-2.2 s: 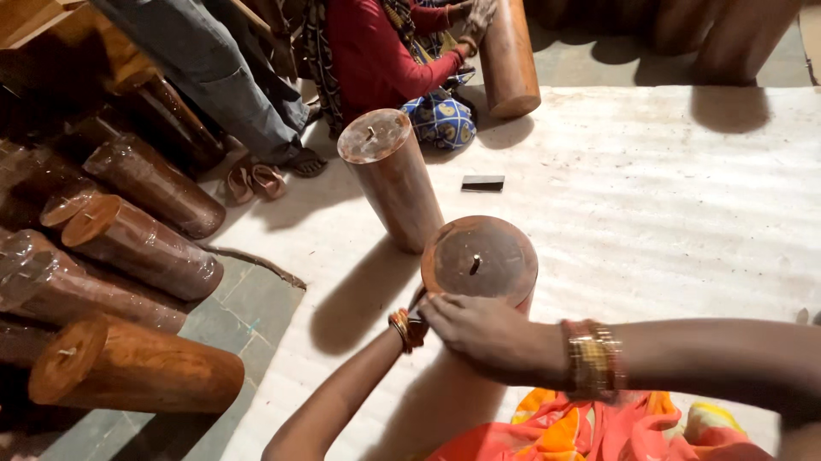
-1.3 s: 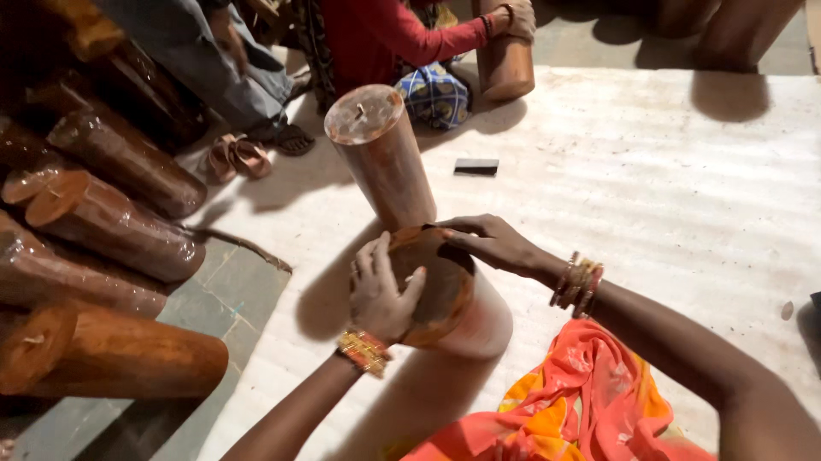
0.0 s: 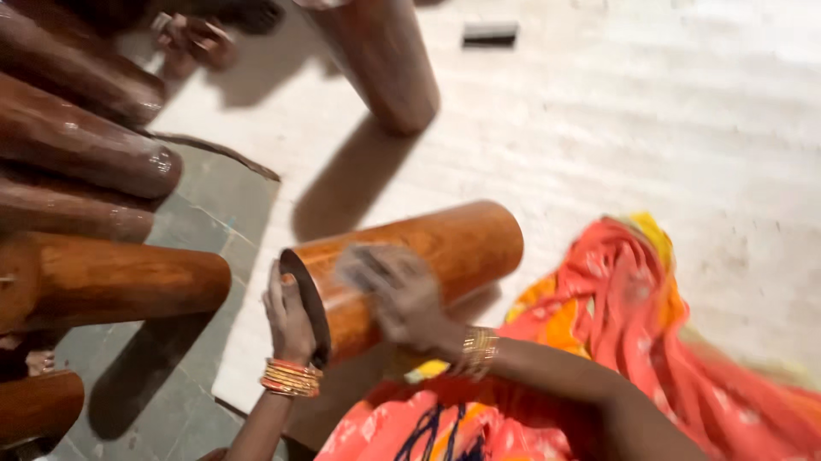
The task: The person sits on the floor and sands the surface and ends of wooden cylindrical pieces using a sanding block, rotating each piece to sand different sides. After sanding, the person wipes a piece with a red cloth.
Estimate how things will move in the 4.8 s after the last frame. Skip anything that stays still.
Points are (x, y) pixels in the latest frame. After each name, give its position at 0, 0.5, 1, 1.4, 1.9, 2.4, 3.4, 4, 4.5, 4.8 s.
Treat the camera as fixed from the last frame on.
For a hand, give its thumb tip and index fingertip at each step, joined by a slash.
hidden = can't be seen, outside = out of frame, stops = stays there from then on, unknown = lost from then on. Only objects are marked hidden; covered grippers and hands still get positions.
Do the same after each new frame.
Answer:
brown wooden cylinder: (404, 271) (384, 281) (385, 266) (387, 276) (386, 273) (380, 267) (382, 241) (399, 269) (424, 246) (405, 261)
small dark folded sandpaper: (359, 266) (444, 227) (390, 249) (339, 225) (424, 224) (393, 235) (361, 188) (495, 213) (341, 244) (359, 227)
left hand: (289, 283)/(276, 264) (259, 288)/(277, 272) (273, 284)/(272, 274) (272, 291)/(269, 271) (269, 291)/(266, 272) (271, 278)/(257, 263) (278, 227)/(262, 221) (320, 272)/(285, 247) (345, 249)/(302, 222) (324, 260)/(290, 229)
right hand: (373, 299)/(352, 263) (445, 242)/(437, 213) (399, 278)/(389, 239) (343, 235)/(322, 230) (429, 240)/(417, 214) (396, 260)/(392, 224) (363, 195)/(358, 166) (500, 203)/(499, 196) (356, 251)/(332, 217) (408, 193)/(398, 204)

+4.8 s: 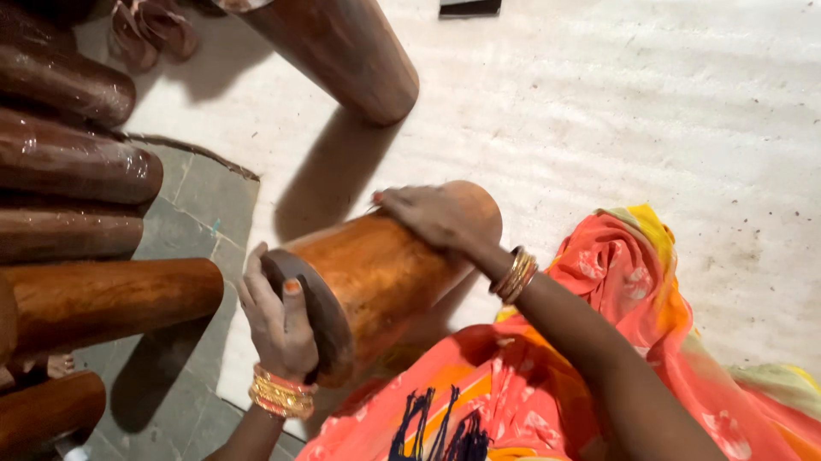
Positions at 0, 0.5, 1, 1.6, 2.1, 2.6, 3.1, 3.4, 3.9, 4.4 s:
brown wooden cylinder: (382, 275) (385, 267) (372, 251) (412, 191) (397, 225) (413, 239) (408, 228) (438, 184) (428, 175) (428, 175)
small dark folded sandpaper: (320, 259) (351, 224) (440, 215) (453, 204) (514, 134) (482, 15) (495, 78) (579, 129) (512, 190) (484, 277)
gray folded sandpaper sheet: (470, 8) (470, 8) (470, 8) (470, 8) (470, 8) (460, 1) (478, 50) (550, 124) (462, 240) (364, 343)
left hand: (293, 286)/(260, 249) (307, 256)/(265, 219) (284, 230)/(248, 205) (382, 141)/(333, 101) (350, 202)/(312, 148) (358, 258)/(324, 215) (394, 223)/(343, 156) (441, 153)/(392, 96) (457, 243)/(389, 153) (350, 289)/(362, 267)
right hand: (386, 196)/(379, 203) (345, 240)/(330, 205) (435, 222)/(436, 187) (442, 241)/(462, 181) (493, 145)/(506, 117) (492, 11)/outside (485, 91)/(506, 59) (542, 128)/(565, 124) (490, 218)/(481, 164) (457, 265)/(455, 241)

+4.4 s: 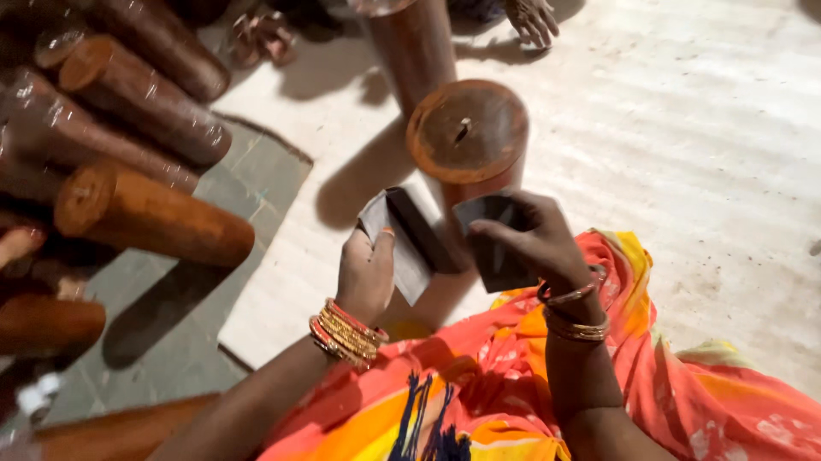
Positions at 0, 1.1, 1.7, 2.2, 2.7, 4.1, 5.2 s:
small dark folded sandpaper: (498, 241) (426, 235) hidden hidden hidden hidden hidden
gray folded sandpaper sheet: (407, 243) (401, 255) (426, 252) (426, 244) (439, 226) (520, 159) (540, 129)
left hand: (388, 235)/(399, 224) (360, 221)/(394, 212) (417, 247)/(408, 224) (455, 262)/(392, 203) (439, 274)/(387, 187) (458, 122)/(449, 95) (540, 219)/(523, 143)
right hand: (479, 225)/(480, 211) (403, 236)/(427, 182) (450, 212)/(424, 207) (478, 214)/(409, 201) (453, 236)/(432, 236) (518, 193)/(487, 163) (539, 155)/(533, 133)

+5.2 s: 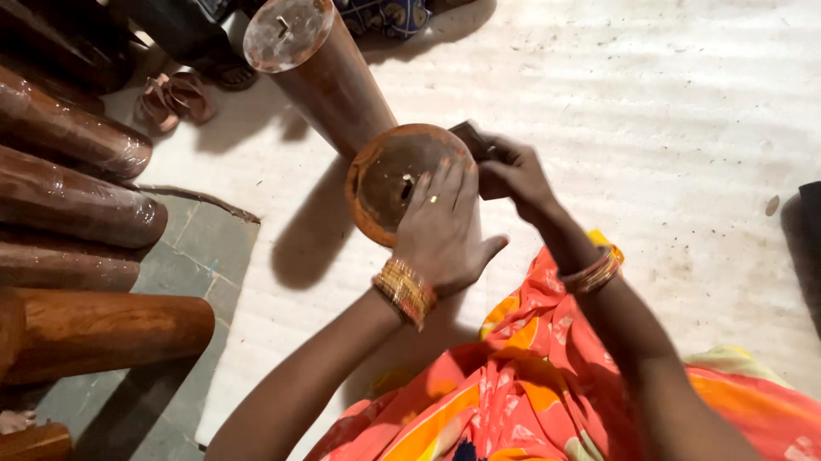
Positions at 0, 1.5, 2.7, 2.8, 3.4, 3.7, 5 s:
brown wooden cylinder: (414, 192) (376, 248) (345, 266) (352, 265) (357, 261) (369, 261) (378, 276)
gray folded sandpaper sheet: (477, 156) (348, 215) (446, 219) (437, 223) hidden hidden (441, 227)
left hand: (501, 242)/(465, 167) (308, 213)/(270, 197) (261, 265)/(236, 264) (267, 262)/(239, 261) (284, 255)/(251, 244) (283, 247)/(262, 226) (276, 264)/(256, 261)
right hand: (486, 168)/(475, 145) (346, 241)/(352, 193) (450, 222)/(448, 200) (441, 229)/(444, 203) (347, 200)/(330, 201) (441, 208)/(429, 205) (440, 222)/(435, 222)

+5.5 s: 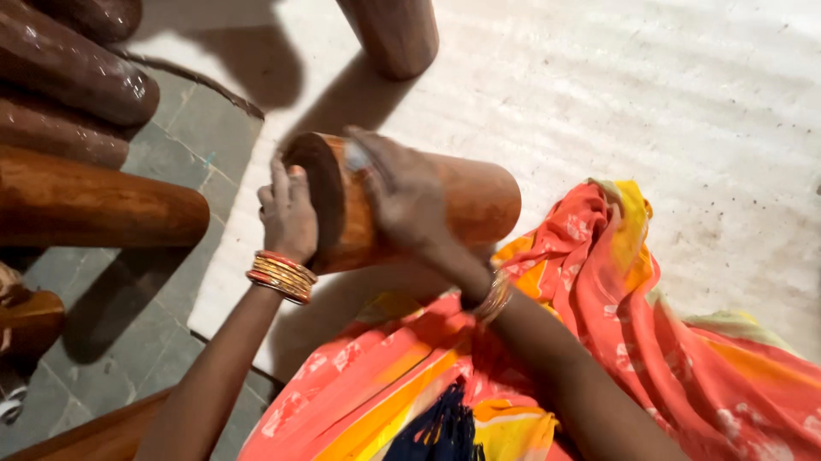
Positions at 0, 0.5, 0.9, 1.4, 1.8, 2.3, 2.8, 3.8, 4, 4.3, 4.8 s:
brown wooden cylinder: (398, 204) (382, 212) (356, 210) (347, 210) (364, 195) (362, 198) (358, 194) (349, 214) (358, 211) (344, 219) (352, 220)
gray folded sandpaper sheet: (358, 156) (498, 162) (418, 173) (446, 171) (308, 226) (410, 191) (425, 185) (329, 221) (372, 184) (420, 144) (299, 208)
left hand: (306, 179)/(288, 150) (263, 192)/(268, 179) (256, 192)/(235, 161) (234, 202)/(220, 177) (257, 195)/(235, 174) (252, 206)/(233, 187) (249, 202)/(233, 184) (229, 217)/(223, 202) (251, 214)/(231, 200) (232, 224)/(220, 204) (240, 222)/(220, 199)
right hand: (366, 175)/(362, 137) (482, 155)/(490, 153) (409, 188)/(426, 151) (441, 179)/(448, 151) (329, 251)/(329, 200) (403, 208)/(415, 162) (450, 215)/(430, 161) (356, 232)/(348, 188) (276, 244)/(255, 199) (425, 146)/(416, 131) (323, 223)/(307, 185)

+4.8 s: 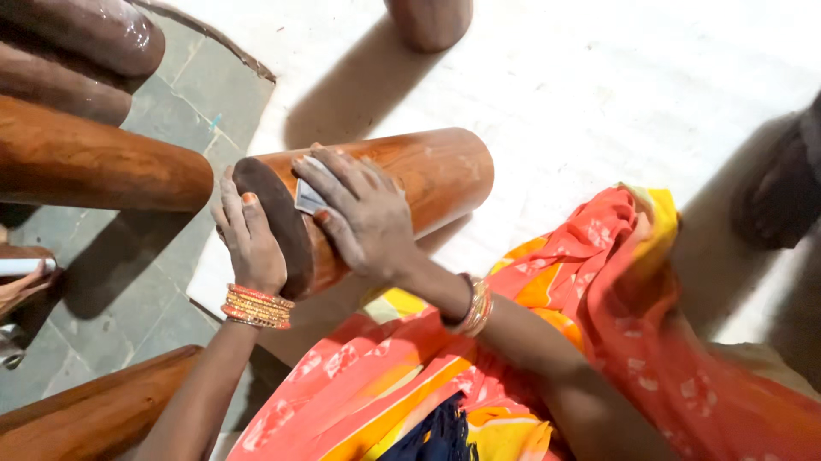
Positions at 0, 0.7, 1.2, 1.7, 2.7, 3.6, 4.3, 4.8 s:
brown wooden cylinder: (364, 205) (356, 213) (354, 226) (355, 221) (342, 214) (360, 208) (358, 212) (365, 210)
gray folded sandpaper sheet: (312, 192) (387, 213) (441, 181) (438, 182) (464, 168) (395, 200) (457, 152) (455, 157)
left hand: (247, 199)/(228, 172) (240, 213)/(227, 180) (237, 237)/(229, 202) (236, 228)/(229, 193) (222, 227)/(215, 203) (254, 202)/(235, 169) (255, 211)/(233, 174) (263, 200)/(240, 162)
right hand: (336, 210)/(322, 168) (408, 244)/(389, 192) (450, 190)/(434, 169) (462, 194)/(450, 146) (472, 181)/(468, 141) (421, 226)/(408, 184) (464, 163)/(456, 144) (465, 173)/(451, 145)

